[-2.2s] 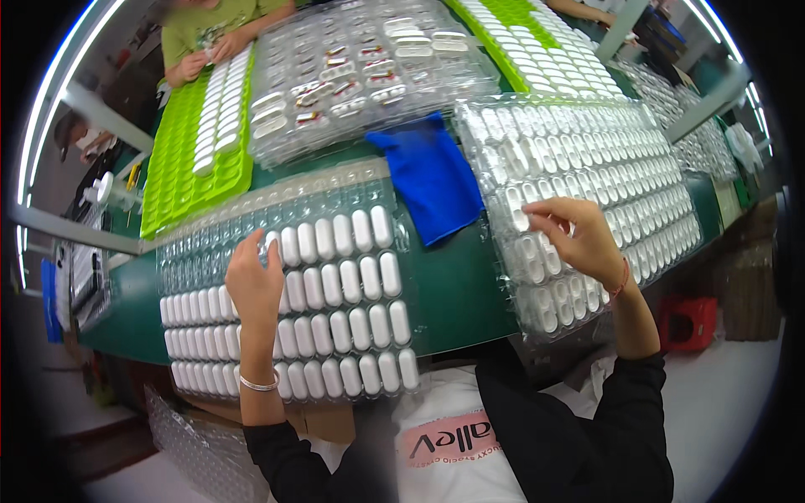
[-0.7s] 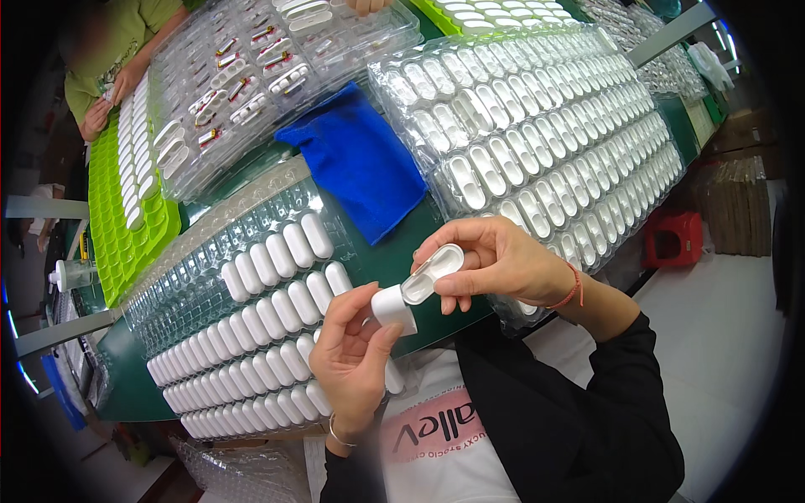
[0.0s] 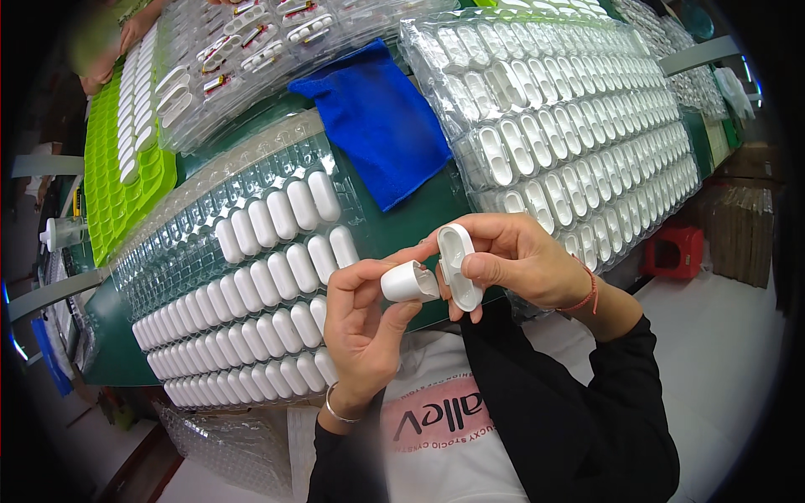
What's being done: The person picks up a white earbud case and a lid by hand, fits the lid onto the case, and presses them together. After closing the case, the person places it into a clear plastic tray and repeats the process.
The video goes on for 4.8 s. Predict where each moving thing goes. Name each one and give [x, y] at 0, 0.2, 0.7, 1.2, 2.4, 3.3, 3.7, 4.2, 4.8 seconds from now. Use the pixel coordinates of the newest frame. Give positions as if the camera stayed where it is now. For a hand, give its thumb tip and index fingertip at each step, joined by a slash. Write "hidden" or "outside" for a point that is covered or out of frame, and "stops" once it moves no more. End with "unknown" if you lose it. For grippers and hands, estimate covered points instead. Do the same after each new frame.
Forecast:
white earbud case body: [407, 282] [411, 282] [408, 274] [428, 266] [411, 280] [408, 281] [406, 280] [412, 286] [416, 303]
white earbud case lid: [459, 267] [455, 264] [459, 250] [453, 253] [446, 257] [440, 261] [443, 267] [446, 271] [451, 280]
left hand: [415, 305]/[385, 268] [420, 305]/[394, 269] [408, 296]/[385, 253] [434, 286]/[411, 245] [409, 293]/[393, 250] [413, 293]/[396, 256] [412, 297]/[397, 257] [419, 304]/[402, 267] [421, 324]/[401, 287]
right hand: [459, 263]/[425, 257] [455, 261]/[422, 258] [457, 252]/[430, 242] [449, 270]/[432, 237] [436, 274]/[436, 265] [429, 284]/[435, 264] [431, 290]/[442, 271] [435, 292]/[443, 277] [442, 300]/[445, 292]

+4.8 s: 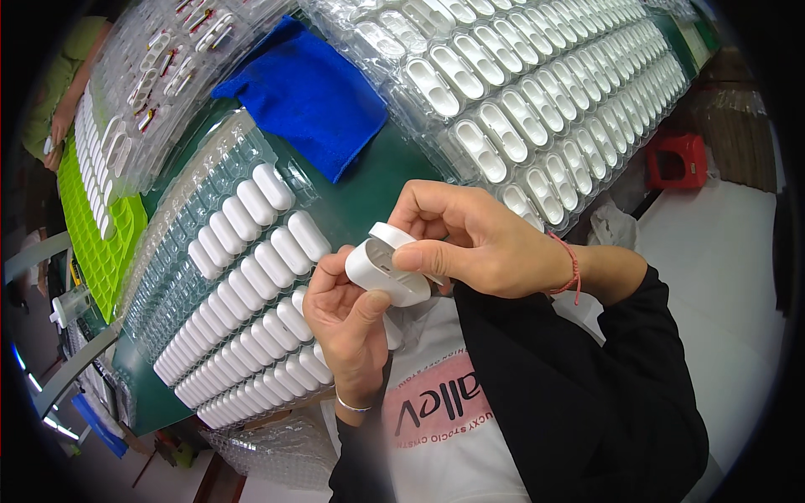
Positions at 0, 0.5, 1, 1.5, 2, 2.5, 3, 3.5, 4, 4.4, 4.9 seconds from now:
white earbud case body: [381, 273] [378, 281] [370, 270] [370, 267] [373, 265] [372, 268] [362, 259] [361, 272] [364, 266] [367, 264] [360, 273]
white earbud case lid: [396, 239] [397, 253] [388, 236] [389, 234] [386, 234] [397, 240] [380, 231] [384, 243] [387, 242] [384, 239] [384, 236]
left hand: [387, 296]/[361, 259] [360, 302]/[357, 245] [366, 293]/[347, 244] [369, 288]/[346, 242] [369, 286]/[349, 241] [376, 289]/[350, 253] [366, 278]/[330, 246] [364, 281]/[350, 242] [370, 282]/[363, 245] [373, 277]/[363, 241] [352, 288]/[324, 237]
right hand: [394, 265]/[403, 254] [389, 256]/[377, 253] [411, 271]/[349, 207] [412, 271]/[358, 215] [415, 246]/[360, 188] [419, 252]/[356, 222] [398, 243]/[342, 215] [394, 258]/[350, 202] [405, 268]/[348, 205] stops

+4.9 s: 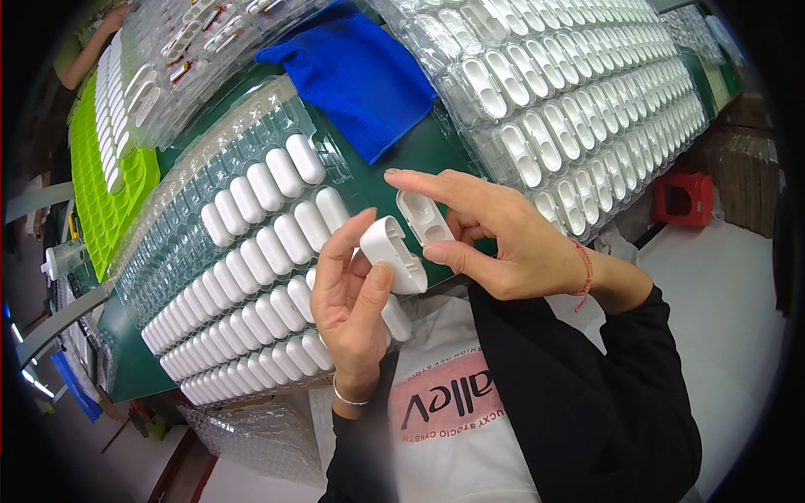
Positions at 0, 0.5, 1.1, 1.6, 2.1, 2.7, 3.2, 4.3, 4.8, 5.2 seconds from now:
white earbud case body: [392, 255] [396, 268] [398, 253] [409, 247] [404, 252] [396, 257] [338, 83] hidden hidden hidden
white earbud case lid: [425, 220] [425, 223] [428, 219] [422, 215] [426, 223] [405, 230] [329, 50] hidden hidden hidden
white earbud case body: [216, 225] [216, 225] [216, 225] [216, 225] [216, 225] [216, 225] [216, 225] [207, 229] [316, 264] [318, 269]
white earbud case lid: [484, 88] [484, 88] [484, 88] [484, 88] [484, 88] [484, 88] [484, 88] [484, 88] [477, 77] [511, 63]
left hand: [383, 269]/[359, 215] [391, 281]/[366, 231] [393, 266]/[364, 216] [415, 266]/[380, 221] [403, 268]/[375, 225] [391, 277]/[368, 233] [330, 309]/[306, 289] [212, 232]/[192, 222] [325, 278]/[291, 262] [338, 282]/[300, 264]
right hand: [439, 253]/[395, 178] [440, 256]/[393, 185] [441, 236]/[400, 182] [447, 231]/[402, 192] [448, 231]/[404, 194] [430, 234]/[373, 215] [376, 77]/[365, 67] outside [488, 95]/[503, 78] [511, 83]/[495, 60]

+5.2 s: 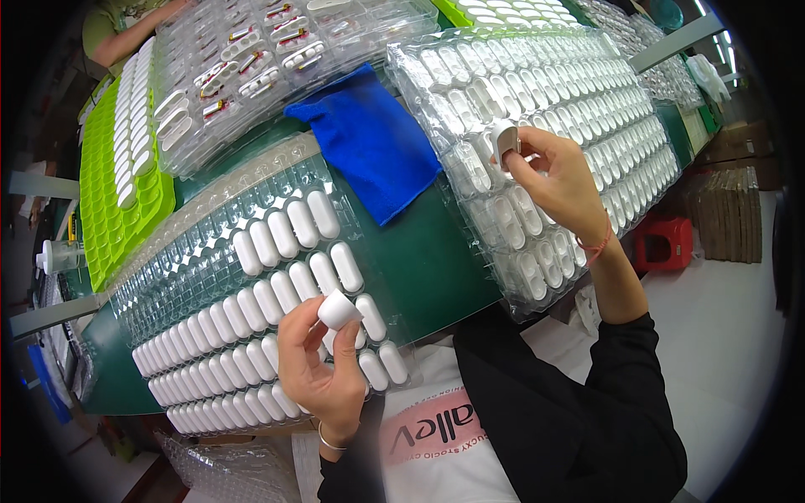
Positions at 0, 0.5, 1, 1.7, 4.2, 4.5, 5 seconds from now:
white earbud case body: [338, 311] [405, 323] [392, 328] [392, 315] [391, 310] [391, 321] [394, 318]
white earbud case lid: [506, 145] [432, 289] [429, 277] [432, 289] [416, 302] [416, 310] [411, 294]
left hand: [353, 323]/[323, 305] [419, 337]/[392, 311] [411, 342]/[376, 314] [400, 332]/[374, 296] [410, 327]/[384, 300] [403, 344]/[382, 312] [393, 333]/[377, 299]
right hand: [504, 162]/[492, 140] [442, 295]/[410, 277] [432, 281]/[411, 267] [430, 291]/[414, 292] [408, 324]/[418, 302] [410, 334]/[418, 311] [411, 309]/[399, 293]

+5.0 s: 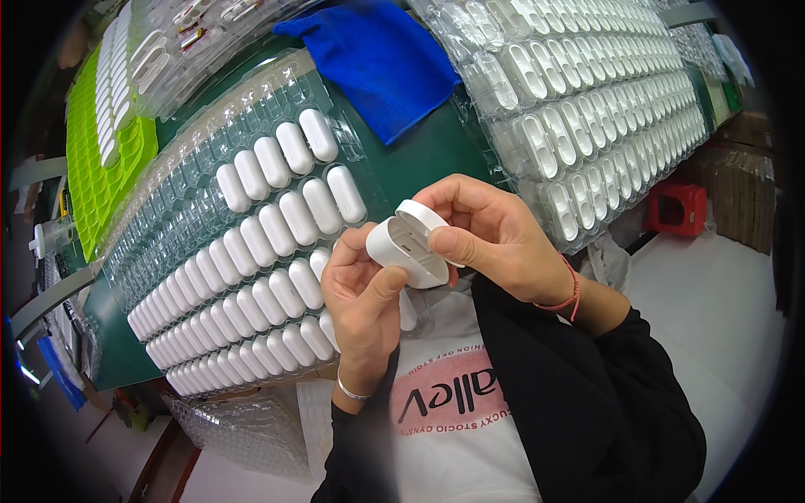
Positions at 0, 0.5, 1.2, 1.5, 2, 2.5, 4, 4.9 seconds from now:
white earbud case body: [402, 253] [401, 252] [405, 246] [390, 226] [396, 228] [390, 227] [399, 251] [367, 246]
white earbud case lid: [425, 220] [431, 226] [438, 219] [439, 227] [433, 229] [432, 227] [428, 234] [348, 228]
left hand: [400, 272]/[381, 229] [404, 265]/[393, 226] [396, 260]/[381, 221] [409, 252]/[404, 228] [431, 259]/[413, 228] [423, 258]/[407, 226] [409, 277]/[374, 227] [365, 274]/[338, 228]
right hand: [425, 239]/[409, 221] [421, 248]/[423, 228] [442, 218]/[431, 212] [441, 218]/[416, 203] [435, 227]/[415, 210] [434, 223]/[416, 205] [422, 258]/[424, 234] [407, 254]/[403, 222]

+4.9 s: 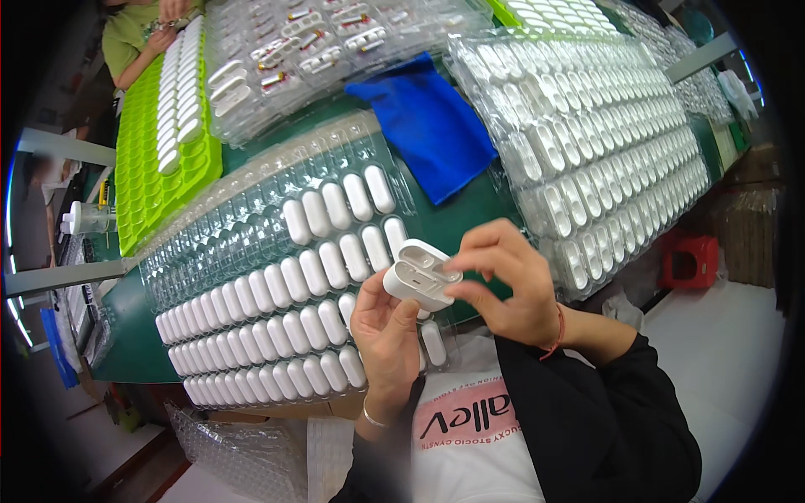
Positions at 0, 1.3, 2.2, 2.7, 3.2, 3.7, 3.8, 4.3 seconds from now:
white earbud case body: [416, 285] [407, 1] [407, 1] hidden hidden hidden hidden hidden
white earbud case lid: [429, 259] outside hidden hidden hidden hidden hidden hidden
white earbud case body: [297, 221] [287, 221] [459, 286] [454, 297] [453, 273] [456, 275] [454, 273] [452, 281]
white earbud case lid: [548, 146] [522, 101] [501, 250] [490, 254] [479, 266] [474, 267] stops
left hand: [417, 305]/[396, 267] [290, 230]/[274, 216] [468, 303]/[451, 269] [458, 316]/[442, 278] [454, 290]/[439, 260] [460, 292]/[444, 263] [460, 292]/[441, 263] [449, 296]/[443, 263]
right hand: [453, 290]/[455, 264] [514, 94]/[511, 92] [521, 275]/[503, 255] [501, 268]/[476, 211] [485, 279]/[465, 239] [480, 282]/[463, 239] stops

